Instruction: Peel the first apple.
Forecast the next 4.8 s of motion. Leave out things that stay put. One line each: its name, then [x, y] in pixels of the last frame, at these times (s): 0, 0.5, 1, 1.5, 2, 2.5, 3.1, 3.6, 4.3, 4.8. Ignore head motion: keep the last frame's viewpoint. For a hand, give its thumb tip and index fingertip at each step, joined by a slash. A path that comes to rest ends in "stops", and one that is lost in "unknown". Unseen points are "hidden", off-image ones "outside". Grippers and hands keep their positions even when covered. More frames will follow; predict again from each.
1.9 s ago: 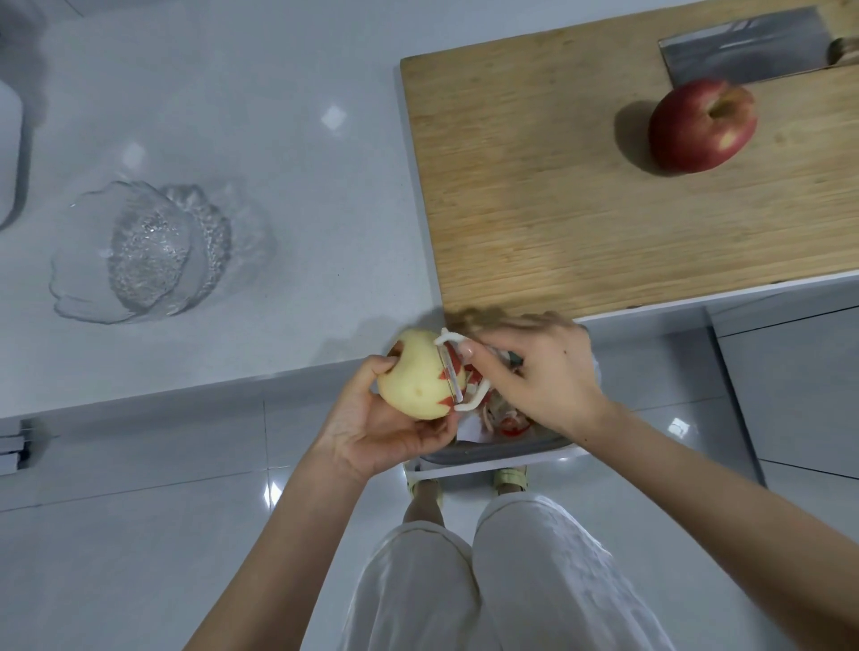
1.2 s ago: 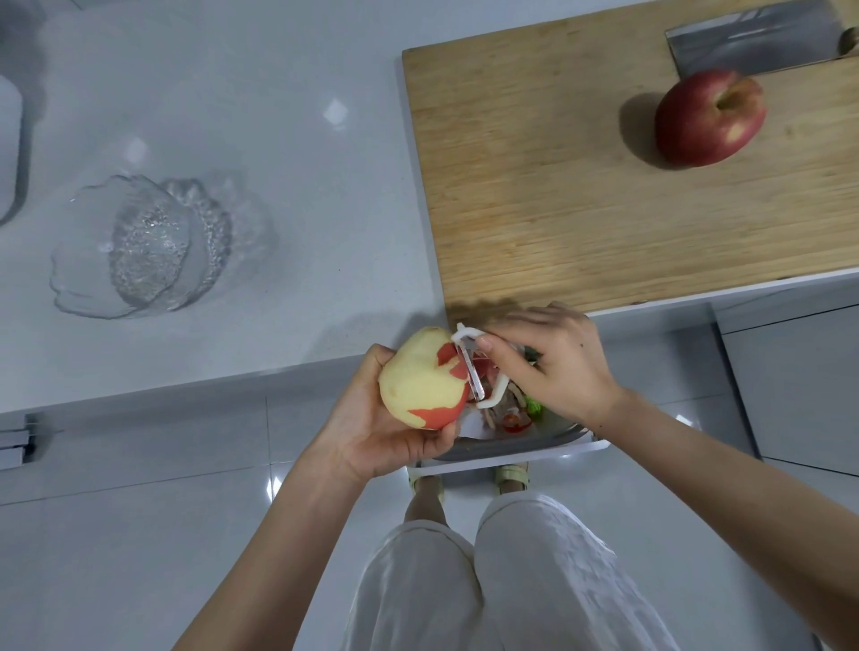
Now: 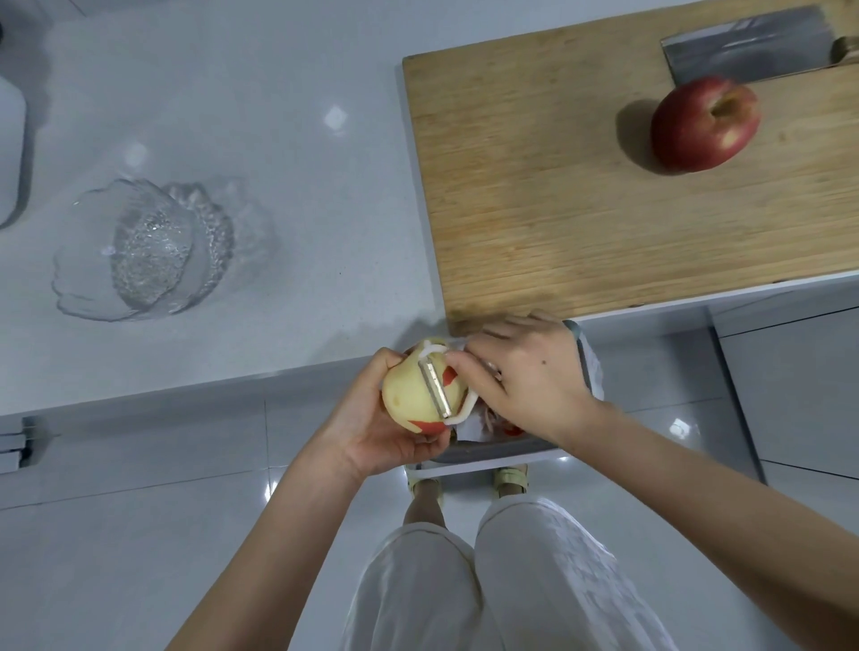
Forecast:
pale yellow peeled apple: [421, 389] [410, 389] [413, 378] [422, 378] [409, 367] [412, 380] [400, 377] [418, 394] [412, 374] [418, 372]
white and green peeler: [464, 378] [495, 379] [475, 386] [472, 380] [507, 383] [467, 382] [492, 405] [508, 395] [502, 402] [474, 370]
left hand: [422, 366]/[448, 379] [411, 358]/[458, 382] [415, 359]/[445, 375] [418, 358]/[455, 380] [399, 350]/[450, 380] [418, 361]/[461, 384] [390, 351]/[449, 384] [421, 392]/[443, 383] [404, 363]/[430, 367] [409, 361]/[451, 366]
right hand: [452, 342]/[480, 365] [483, 342]/[508, 379] [472, 349]/[492, 384] [471, 341]/[490, 370] [503, 346]/[523, 384] [462, 335]/[479, 364] [480, 371]/[509, 413] [471, 389]/[456, 434] [477, 373]/[461, 389] [461, 337]/[462, 341]

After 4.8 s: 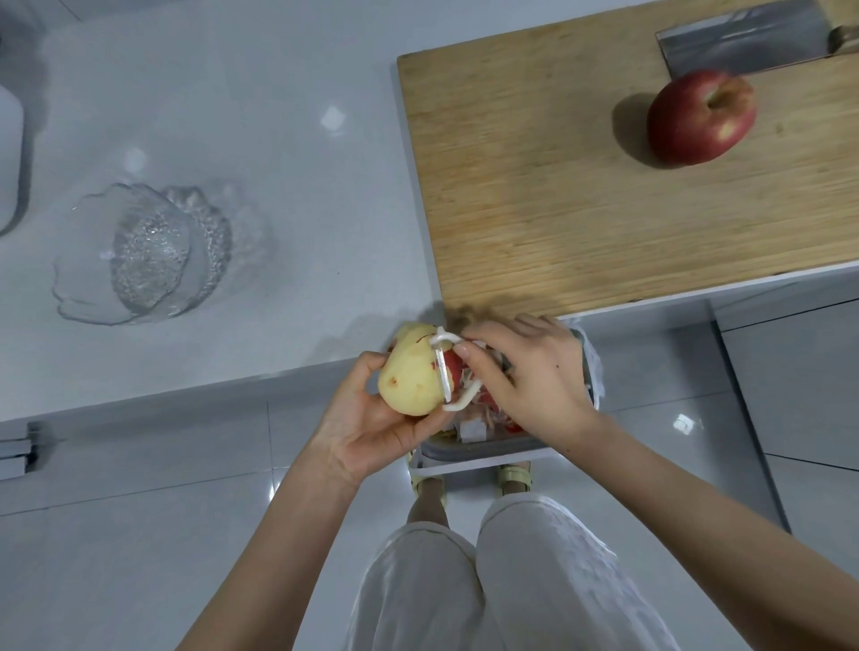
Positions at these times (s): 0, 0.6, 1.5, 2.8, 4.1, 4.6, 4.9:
pale yellow peeled apple: [417, 370] [413, 373] [408, 383] [434, 383] [417, 390] [426, 395] [434, 396]
white and green peeler: [472, 368] [493, 386] [489, 393] [502, 393] [500, 383] [473, 393] [488, 390]
left hand: [408, 359]/[451, 364] [401, 365]/[462, 377] [408, 367]/[452, 378] [465, 407]/[431, 354] [432, 436]/[425, 356] [445, 438]/[435, 373] [456, 431]/[441, 374]
right hand: [459, 335]/[460, 339] [484, 356]/[466, 368] [481, 364]/[475, 385] [481, 365]/[460, 393] [475, 346]/[493, 364] [443, 348]/[464, 352] [465, 344]/[491, 362]

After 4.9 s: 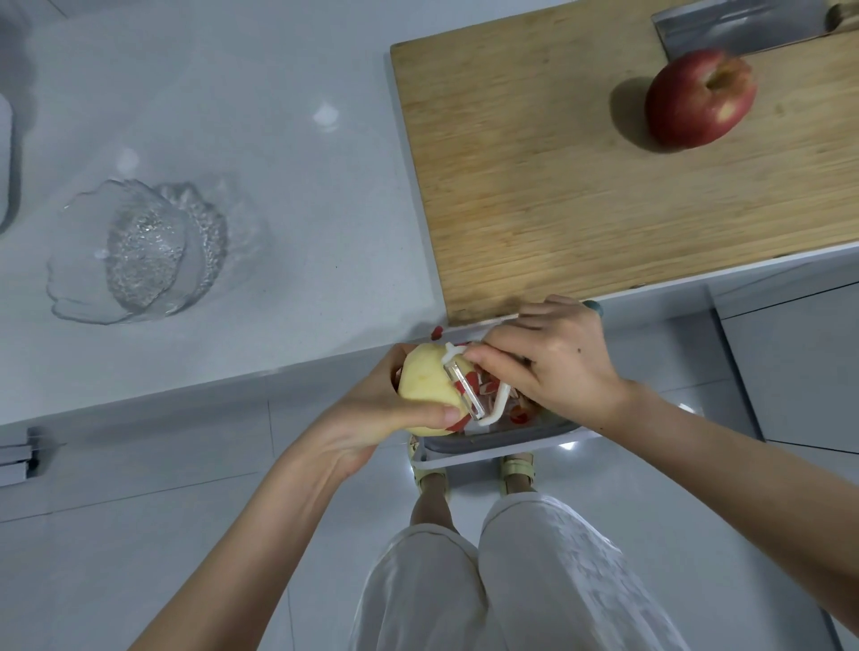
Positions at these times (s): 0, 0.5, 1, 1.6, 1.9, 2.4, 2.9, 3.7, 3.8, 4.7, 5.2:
pale yellow peeled apple: [436, 387] [429, 385] [432, 379] [437, 402] [426, 392] [429, 385] [421, 390] [455, 381] [458, 386] [449, 393] [432, 393]
white and green peeler: [491, 378] [512, 383] [477, 369] [477, 379] [502, 379] [475, 367] [499, 372] [513, 379] [513, 380] [480, 389] [487, 364]
left hand: [460, 420]/[443, 365] [452, 403]/[451, 362] [417, 334]/[451, 343] [430, 351]/[465, 368] [407, 342]/[447, 352] [439, 366]/[459, 351] [407, 391]/[441, 356] [493, 430]/[447, 334] [482, 403]/[446, 326] [480, 441]/[458, 362] [462, 444]/[437, 354]
right hand: [467, 332]/[494, 350] [494, 346]/[520, 385] [467, 317]/[486, 343] [461, 328]/[480, 352] [479, 341]/[499, 370] [460, 314]/[489, 356] [480, 337]/[503, 370] [488, 347]/[478, 384] [490, 351]/[485, 392] [449, 352]/[472, 349] [471, 321]/[487, 344]

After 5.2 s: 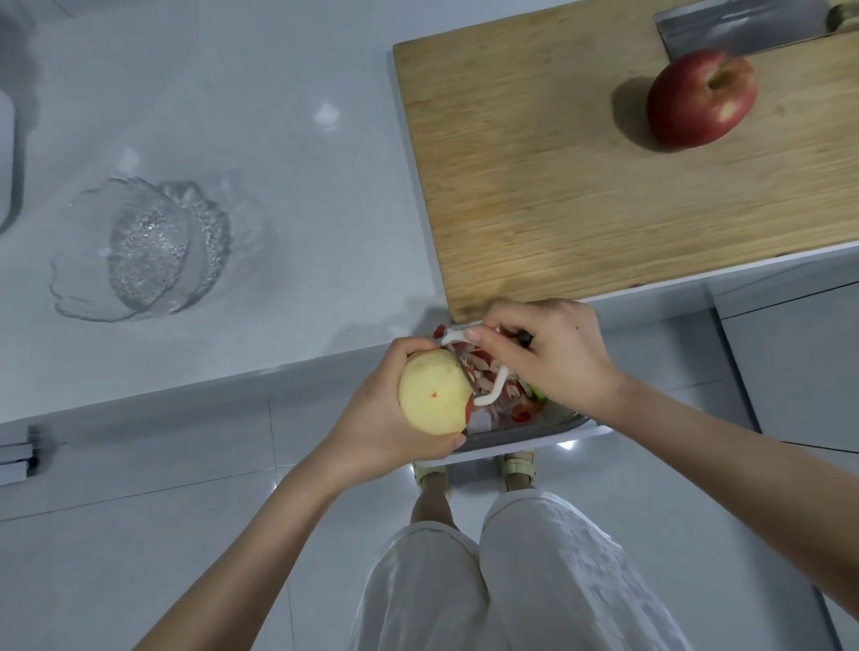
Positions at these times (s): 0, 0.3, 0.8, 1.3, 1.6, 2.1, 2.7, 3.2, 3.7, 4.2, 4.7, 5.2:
pale yellow peeled apple: [435, 391] [429, 384] [449, 359] [454, 366] [467, 382] [432, 389] [423, 384] [441, 382] [431, 379] [441, 392] stops
white and green peeler: [490, 361] [501, 362] [503, 365] [507, 369] [519, 377] [523, 386] [522, 370] [514, 369] [519, 374] [475, 370] [516, 364] [494, 362]
left hand: [465, 441]/[440, 352] [464, 433]/[426, 345] [489, 394]/[444, 304] [431, 333]/[436, 318] [460, 351]/[461, 350] [436, 361]/[438, 357] [427, 361]/[434, 353] [446, 360]/[453, 355] [435, 354]/[445, 350] [442, 354]/[465, 369] [428, 348]/[456, 358] [440, 375]/[449, 343]
right hand: [474, 319]/[490, 341] [486, 327]/[500, 351] [479, 348]/[484, 378] [490, 349]/[481, 375] [503, 350]/[488, 378] [532, 360]/[546, 390] [525, 348]/[541, 353] [482, 359]/[540, 351] [522, 345]/[547, 380] [462, 328]/[468, 344] [503, 325]/[505, 354] [481, 324]/[491, 355]

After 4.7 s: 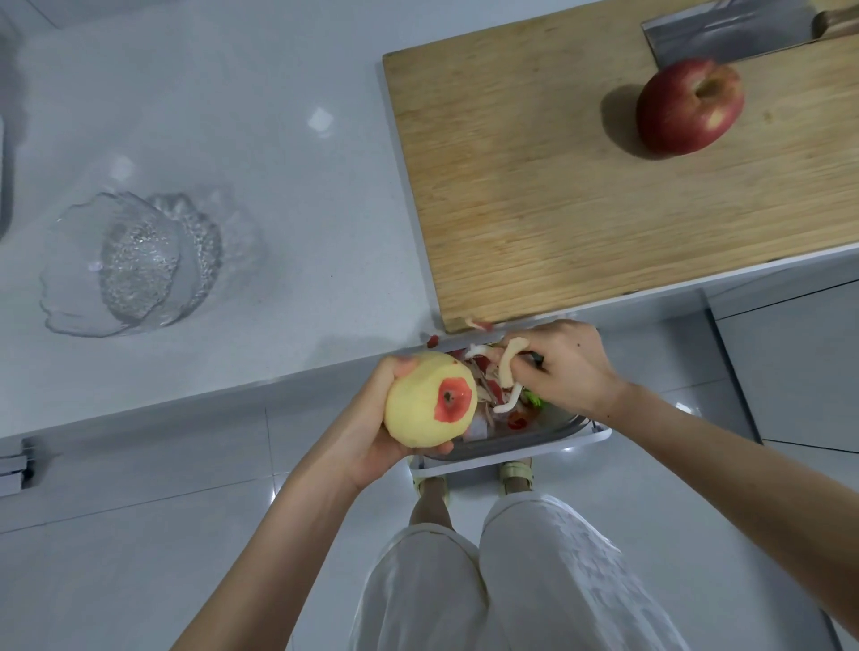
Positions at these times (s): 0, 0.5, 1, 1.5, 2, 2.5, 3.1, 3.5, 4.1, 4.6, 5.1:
pale yellow peeled apple: [431, 400] [436, 403] [426, 395] [422, 397] [437, 423] [435, 428] [431, 402] [429, 381] [439, 424] [442, 426] [429, 392]
white and green peeler: [509, 375] [486, 374] [513, 385] [504, 380] [466, 397] [483, 381] [473, 376] [480, 361] [496, 387] [511, 369] [526, 389]
left hand: [420, 360]/[449, 369] [432, 388]/[442, 355] [426, 370]/[435, 361] [421, 363]/[431, 368] [444, 376]/[474, 413] [444, 377]/[471, 417] [428, 357]/[468, 389] [418, 338]/[453, 347] [445, 373]/[484, 422] [454, 376]/[481, 428] [459, 389]/[426, 343]
right hand: [495, 336]/[498, 364] [473, 336]/[484, 366] [504, 372]/[529, 367] [493, 347]/[512, 378] [443, 363]/[462, 363] [457, 345]/[473, 352] [465, 328]/[479, 349] [473, 320]/[483, 345] [472, 345]/[488, 352] [487, 335]/[509, 345] [536, 382]/[533, 384]

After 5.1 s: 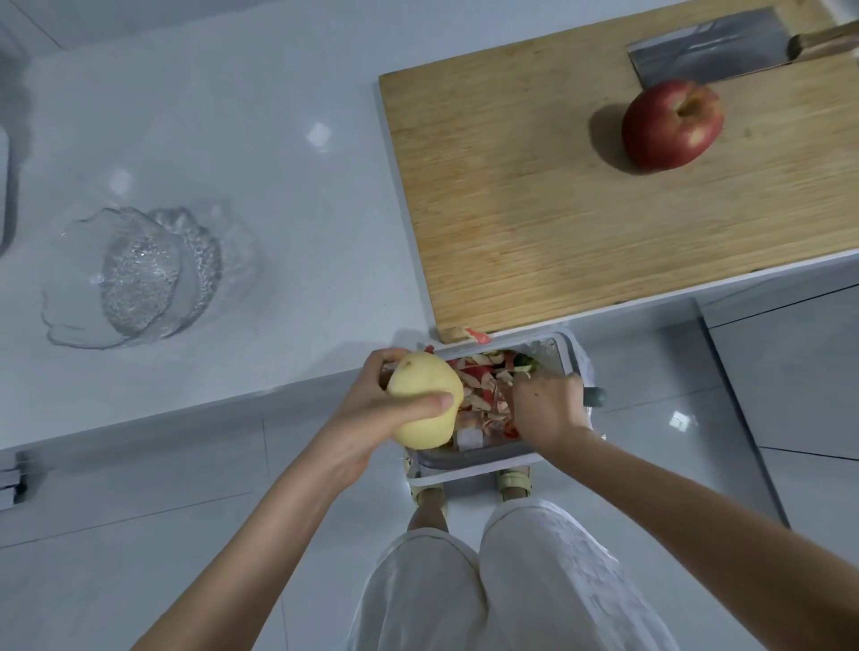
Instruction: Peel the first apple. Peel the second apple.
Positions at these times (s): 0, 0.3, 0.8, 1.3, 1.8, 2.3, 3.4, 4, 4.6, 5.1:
pale yellow peeled apple: [424, 400] [426, 371] [439, 280] [500, 142] [488, 153] stops
white and green peeler: [521, 397] [508, 391] [529, 348] [606, 250] [586, 245] [536, 302] [552, 347] [656, 249] [727, 113] [657, 248]
red apple: [671, 125] [671, 125] [671, 125] [671, 125] [671, 125] [671, 125] [671, 125] [671, 125] [674, 122] [590, 263]
left hand: [453, 396]/[421, 352] [460, 417]/[429, 331] [465, 323]/[444, 240] [518, 176]/[497, 98] [506, 298]/[488, 286] [473, 373]/[477, 370] [465, 383]/[483, 394] [571, 275]/[560, 271] [690, 99]/[652, 102] [576, 222]/[565, 241]
right hand: [530, 390]/[527, 392] [497, 374]/[511, 408] [523, 325]/[520, 348] [606, 224]/[591, 251] [578, 221]/[572, 253] [525, 281]/[545, 317] [552, 337]/[573, 355] [656, 231]/[692, 269] [735, 88]/[717, 124] [642, 213]/[648, 250]

